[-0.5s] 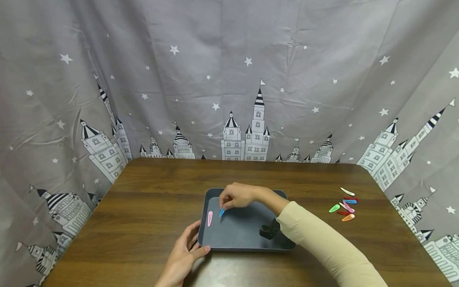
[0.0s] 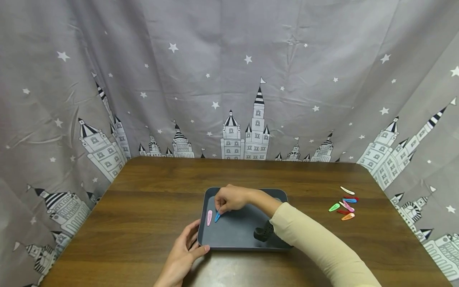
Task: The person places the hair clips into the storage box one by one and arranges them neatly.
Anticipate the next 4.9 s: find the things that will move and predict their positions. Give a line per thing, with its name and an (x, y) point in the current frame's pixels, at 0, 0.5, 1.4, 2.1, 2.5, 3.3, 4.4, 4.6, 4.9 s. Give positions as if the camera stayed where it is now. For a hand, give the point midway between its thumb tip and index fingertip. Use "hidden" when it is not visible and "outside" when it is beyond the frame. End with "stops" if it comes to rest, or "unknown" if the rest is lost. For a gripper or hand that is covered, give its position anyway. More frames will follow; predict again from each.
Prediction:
right hand: (211, 213) (207, 216) (206, 215) (207, 215) (209, 215) (227, 201) (254, 193) (257, 192) (263, 191)

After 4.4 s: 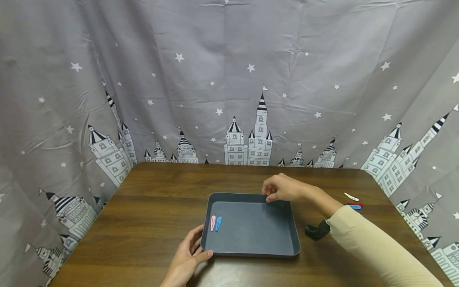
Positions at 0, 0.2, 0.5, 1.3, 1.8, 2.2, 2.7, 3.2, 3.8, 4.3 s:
right hand: (257, 198) (260, 197) (266, 196) (275, 195) (279, 195) (283, 195) (289, 195) (294, 195) (302, 194) (308, 194)

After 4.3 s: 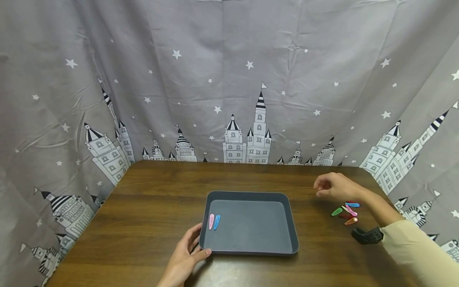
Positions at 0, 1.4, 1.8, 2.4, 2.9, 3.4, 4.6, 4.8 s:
right hand: (307, 192) (324, 187) (332, 187) (341, 193) (343, 196) (345, 196) (345, 194) (342, 193)

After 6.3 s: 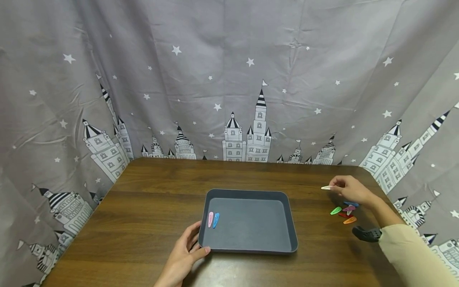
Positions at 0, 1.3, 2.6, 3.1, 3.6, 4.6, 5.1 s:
cream snap hair clip: (327, 188) (307, 187) (295, 190) (289, 194) (281, 195) (266, 199) (260, 201)
right hand: (320, 188) (302, 187) (289, 189) (284, 192) (276, 194) (261, 196) (254, 197)

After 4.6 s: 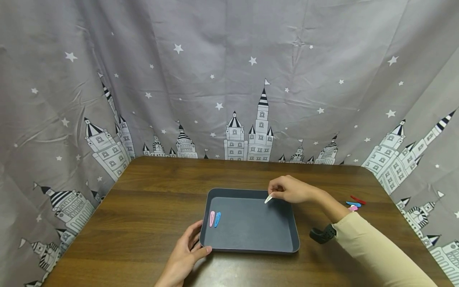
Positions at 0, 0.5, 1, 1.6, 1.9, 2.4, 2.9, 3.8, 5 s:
cream snap hair clip: (268, 199) (262, 200) (255, 202) (248, 205) (244, 207) (240, 209) (235, 213) (229, 217) (223, 220)
right hand: (262, 196) (256, 197) (249, 199) (241, 202) (238, 203) (234, 205) (229, 208) (222, 213) (216, 216)

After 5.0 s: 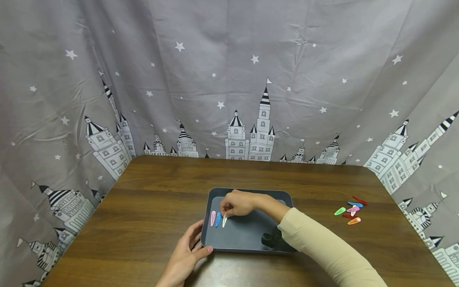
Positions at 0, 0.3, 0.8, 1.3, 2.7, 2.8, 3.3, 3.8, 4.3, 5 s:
right hand: (217, 216) (216, 217) (216, 215) (216, 214) (229, 207) (230, 207) (233, 206) (237, 205) (241, 206) (244, 205)

